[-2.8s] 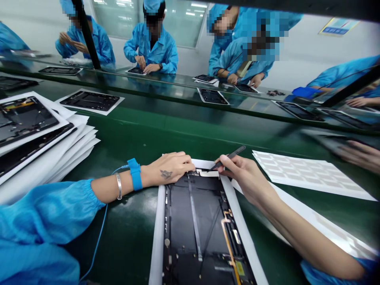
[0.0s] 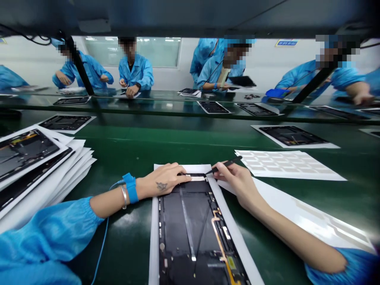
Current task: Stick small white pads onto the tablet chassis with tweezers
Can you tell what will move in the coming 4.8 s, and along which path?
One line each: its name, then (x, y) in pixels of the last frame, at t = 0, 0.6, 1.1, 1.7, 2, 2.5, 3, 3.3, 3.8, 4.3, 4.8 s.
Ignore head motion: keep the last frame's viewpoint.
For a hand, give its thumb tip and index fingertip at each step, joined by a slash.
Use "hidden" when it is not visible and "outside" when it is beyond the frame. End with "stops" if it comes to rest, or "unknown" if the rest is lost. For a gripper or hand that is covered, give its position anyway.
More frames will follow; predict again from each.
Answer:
black tweezers: (219, 168) (201, 175) (192, 178) (212, 190) (215, 181) (197, 181) (231, 173) (236, 170) (241, 165) (239, 168) (232, 134)
black tablet chassis on white sheet: (196, 234) (196, 234) (196, 234) (196, 234) (196, 234) (196, 234) (196, 234) (189, 215) (161, 121) (144, 128) (144, 128)
black tablet chassis on white sheet: (291, 135) (291, 135) (291, 135) (291, 135) (291, 135) (291, 135) (291, 135) (291, 135) (291, 135) (291, 135) (249, 130)
left hand: (178, 178)/(192, 179) (178, 179)/(183, 180) (179, 180)/(180, 183) (179, 180)/(180, 183) (180, 180)/(181, 183) (180, 180)/(181, 183) (180, 172)/(182, 163) (174, 166)/(170, 169) (141, 115)/(136, 112) (191, 174)/(196, 164) (192, 174)/(198, 167)
right hand: (215, 163)/(213, 169) (199, 174)/(197, 179) (197, 179)/(194, 183) (208, 188)/(196, 184) (211, 182)/(204, 184) (197, 181)/(186, 182) (223, 171)/(216, 171) (228, 165)/(223, 169) (233, 161)/(225, 163) (229, 163)/(223, 167) (225, 138)/(222, 138)

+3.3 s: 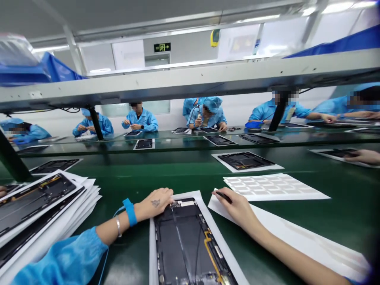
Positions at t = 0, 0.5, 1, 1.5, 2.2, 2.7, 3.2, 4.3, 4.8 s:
black tweezers: (223, 196) (227, 191) (225, 194) (218, 165) (223, 170) (231, 180) outside outside outside
black tablet chassis on white sheet: (187, 247) (160, 157) (117, 165) stops
black tablet chassis on white sheet: (245, 160) (245, 160) (245, 160) (229, 160) (211, 163) (188, 203) (196, 263) (197, 278) (197, 278)
small white pad: (187, 203) hidden hidden hidden hidden hidden hidden hidden (366, 237)
left hand: (171, 196)/(168, 200) (143, 154)/(139, 152) (187, 204)/(192, 194) (188, 204)/(194, 197) (179, 191)/(183, 177) (178, 219)/(188, 221) outside (342, 281)/(366, 278) outside/(369, 277)
right hand: (215, 192)/(213, 196) (218, 188)/(215, 191) (215, 190)/(214, 195) (214, 169)/(212, 169) (195, 167)/(196, 163) (218, 183)/(209, 184) outside (368, 234)/(365, 248) outside

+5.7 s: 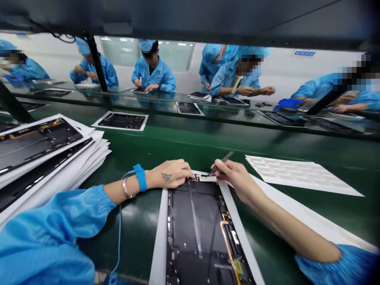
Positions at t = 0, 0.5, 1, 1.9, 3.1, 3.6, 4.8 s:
black tweezers: (220, 164) (220, 164) (220, 164) (221, 164) (224, 171) (238, 169) (232, 171)
left hand: (185, 175)/(193, 178) (185, 176)/(194, 179) (185, 177)/(195, 178) (184, 175)/(198, 177) (186, 176)/(197, 177) (187, 177)/(201, 180) (186, 177)/(201, 179)
right hand: (214, 158)/(214, 170) (214, 159)/(218, 173) (214, 159)/(219, 174) (212, 161)/(213, 171) (216, 170)/(212, 175) (230, 165)/(225, 173) (228, 166)/(223, 174)

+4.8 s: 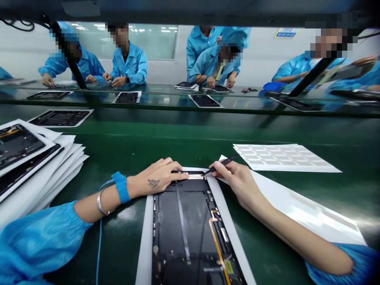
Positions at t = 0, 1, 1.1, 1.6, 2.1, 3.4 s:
black tweezers: (218, 165) (195, 173) (193, 173) (200, 172) (216, 182) (222, 158)
black tablet chassis on white sheet: (190, 234) (190, 234) (190, 234) (190, 234) (190, 234) (184, 216)
small white pad: (195, 177) (188, 182) (188, 182) (188, 182) (188, 182) (199, 178)
left hand: (173, 176)/(189, 177) (172, 177)/(179, 176) (172, 177)/(178, 177) (174, 178)/(177, 179) (174, 178)/(177, 179) (175, 163)/(168, 167)
right hand: (213, 161)/(210, 169) (195, 173)/(194, 179) (191, 175)/(191, 180) (203, 173)/(203, 179) (207, 183)/(200, 184) (216, 152)/(209, 157)

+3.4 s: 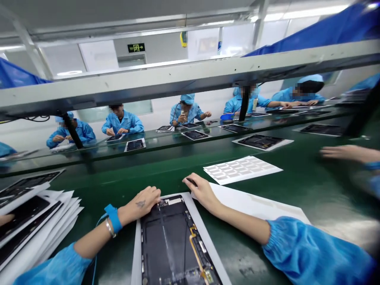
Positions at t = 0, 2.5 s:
black tablet chassis on white sheet: (173, 244) (127, 166)
left hand: (159, 195)/(155, 200) outside

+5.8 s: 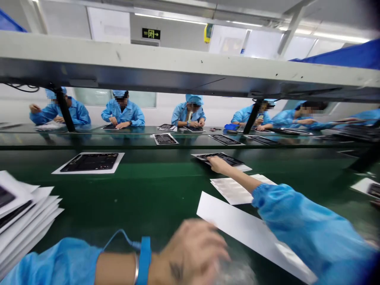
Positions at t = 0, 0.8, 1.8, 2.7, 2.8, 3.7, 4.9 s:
black tweezers: hidden (358, 251) (310, 221) (323, 215) (336, 218) (188, 201) (189, 201)
black tablet chassis on white sheet: (222, 162) outside outside stops
small white pad: hidden hidden (305, 240) (287, 218) (297, 220) (180, 223) (180, 224)
left hand: (217, 271)/(228, 264) outside (272, 239)/(289, 245) (273, 243)/(287, 242) (262, 233)/(274, 228) (160, 224)/(168, 227) (160, 222)/(168, 226)
right hand: (206, 167)/(206, 163) (375, 219)/(326, 236) (297, 214)/(296, 224) (316, 208)/(309, 218) (328, 211)/(321, 220) (180, 199)/(189, 212) (180, 201)/(188, 211)

